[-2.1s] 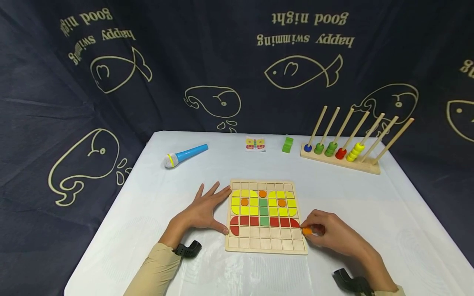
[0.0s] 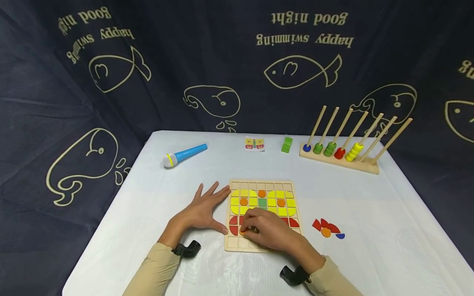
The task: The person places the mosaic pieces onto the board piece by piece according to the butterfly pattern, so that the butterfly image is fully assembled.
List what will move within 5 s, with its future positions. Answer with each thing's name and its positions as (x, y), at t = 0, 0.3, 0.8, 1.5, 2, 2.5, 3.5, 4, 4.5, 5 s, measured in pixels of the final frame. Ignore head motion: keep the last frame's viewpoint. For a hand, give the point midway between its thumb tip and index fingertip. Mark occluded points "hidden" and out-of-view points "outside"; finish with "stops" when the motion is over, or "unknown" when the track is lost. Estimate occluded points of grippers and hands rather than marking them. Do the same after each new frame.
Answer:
red quarter-circle mosaic piece: (316, 224) (316, 224) (317, 225) (317, 226) (313, 225) (307, 222) (271, 226) (255, 230) stops
right hand: (243, 236) (250, 235) (282, 227) (318, 227) (314, 228) (306, 226) (269, 230) (255, 232) (254, 233) (278, 227)

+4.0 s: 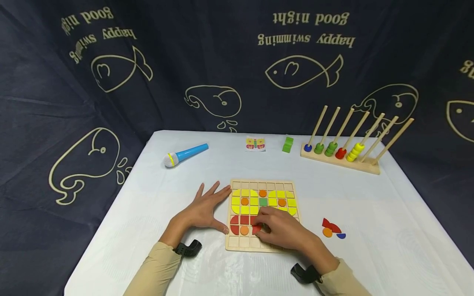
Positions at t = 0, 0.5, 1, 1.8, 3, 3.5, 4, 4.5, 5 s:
blue semicircle mosaic piece: (341, 236) (341, 236) (341, 236) hidden (324, 229) (294, 225) (271, 229) (266, 228) (265, 229)
right hand: (256, 232) (255, 233) (279, 227) (335, 232) (324, 233) (293, 229) (270, 233) (265, 232) (273, 232)

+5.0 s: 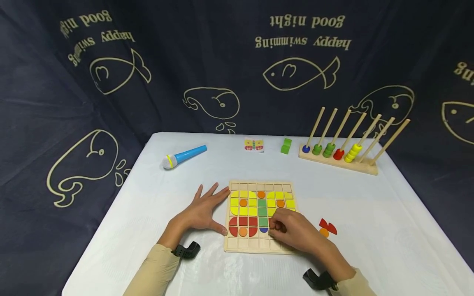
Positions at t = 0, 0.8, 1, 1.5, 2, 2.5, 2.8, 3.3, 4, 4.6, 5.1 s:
red quarter-circle mosaic piece: (323, 224) (323, 224) (324, 225) (320, 223) (313, 224) (298, 224) (285, 228) (274, 232) stops
right hand: (272, 233) (322, 226) (325, 226) (319, 225) (313, 227) (298, 229) (287, 233) (274, 236) (292, 226) (324, 232) (322, 237)

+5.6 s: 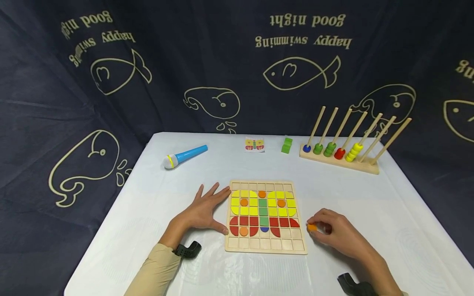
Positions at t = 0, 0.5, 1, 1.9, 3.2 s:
orange circle mosaic piece: (312, 228) (291, 230) (286, 233) stops
right hand: (310, 231) (290, 233) (286, 236) (331, 233) unknown

